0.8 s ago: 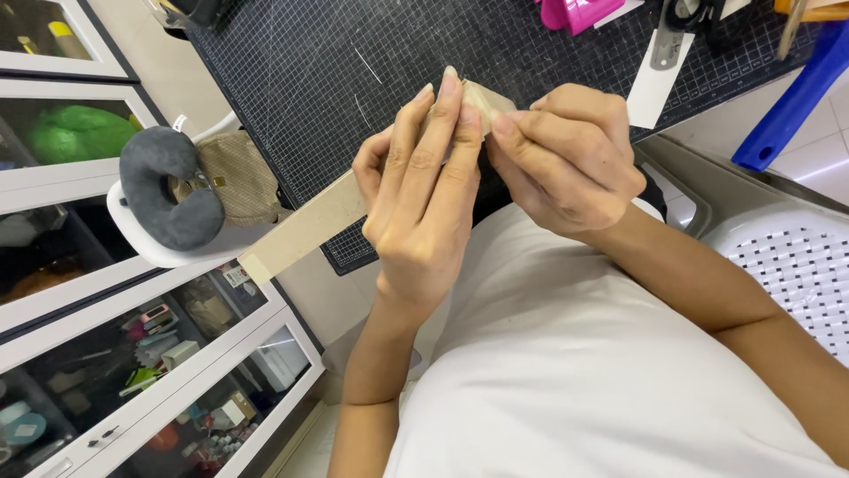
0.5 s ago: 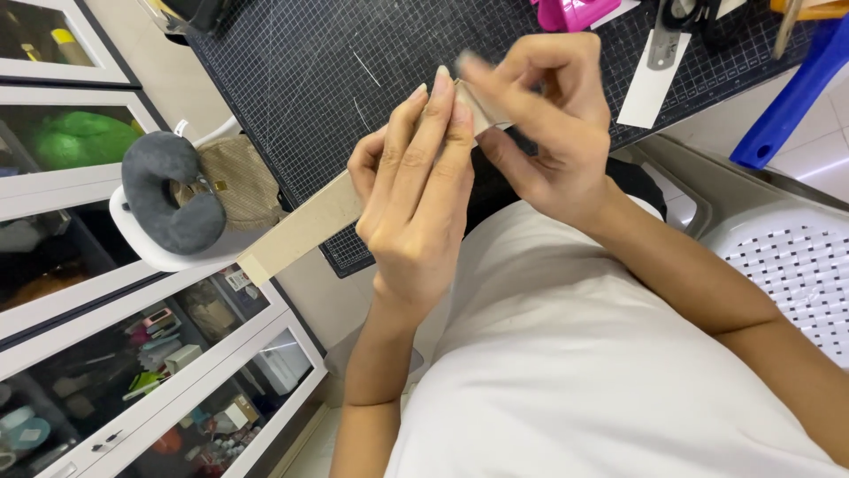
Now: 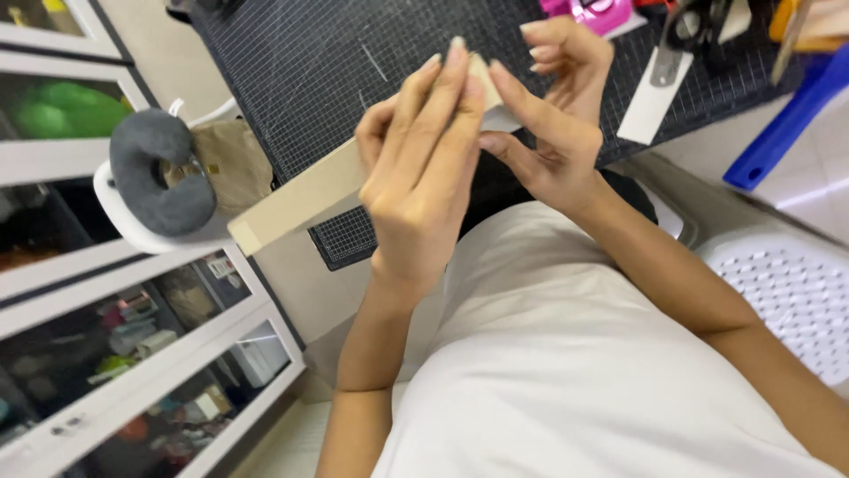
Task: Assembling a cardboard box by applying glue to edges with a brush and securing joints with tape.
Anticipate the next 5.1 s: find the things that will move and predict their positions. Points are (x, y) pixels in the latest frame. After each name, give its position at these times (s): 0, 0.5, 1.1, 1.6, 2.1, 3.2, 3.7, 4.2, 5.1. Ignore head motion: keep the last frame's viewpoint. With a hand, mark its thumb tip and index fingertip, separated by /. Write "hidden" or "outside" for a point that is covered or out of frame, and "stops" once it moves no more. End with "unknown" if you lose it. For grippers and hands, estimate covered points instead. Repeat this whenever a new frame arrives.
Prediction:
shallow cardboard box lid: (358, 179) (345, 126) (415, 53) (419, 55) (392, 61) (405, 63) (413, 58) (337, 125) (325, 103)
deep cardboard box base: hidden hidden hidden hidden outside hidden hidden hidden (164, 348)
left hand: (476, 112)/(480, 81) (500, 70)/(487, 50) (404, 211)/(402, 198) (340, 210)/(342, 206) (317, 198)/(313, 198) (420, 167)/(396, 192) (425, 169)/(395, 183) (294, 193)/(293, 192) (350, 167)/(350, 145)
right hand: (486, 128)/(492, 73) (470, 88)/(450, 54) (478, 63)/(479, 48) (500, 62)/(493, 54) (476, 117)/(480, 121) unknown

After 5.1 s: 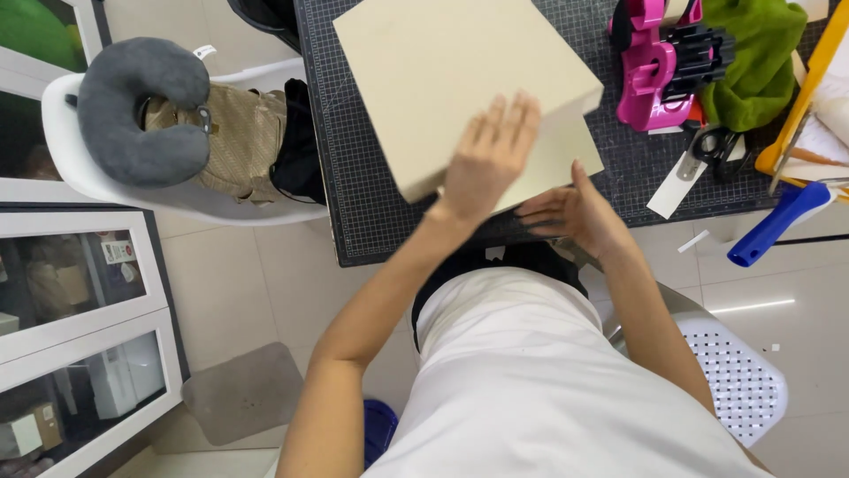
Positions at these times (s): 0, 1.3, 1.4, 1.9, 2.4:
shallow cardboard box lid: (458, 77) (474, 79) (480, 90) (482, 118) (485, 127)
left hand: (498, 132)/(533, 104) (431, 161)/(418, 146) (441, 172)/(420, 159) (475, 227)/(448, 210) (477, 233)/(461, 224)
right hand: (583, 159)/(529, 211) (589, 74)/(576, 80) (595, 91)/(583, 95) (604, 158)/(597, 155) (609, 159)/(603, 161)

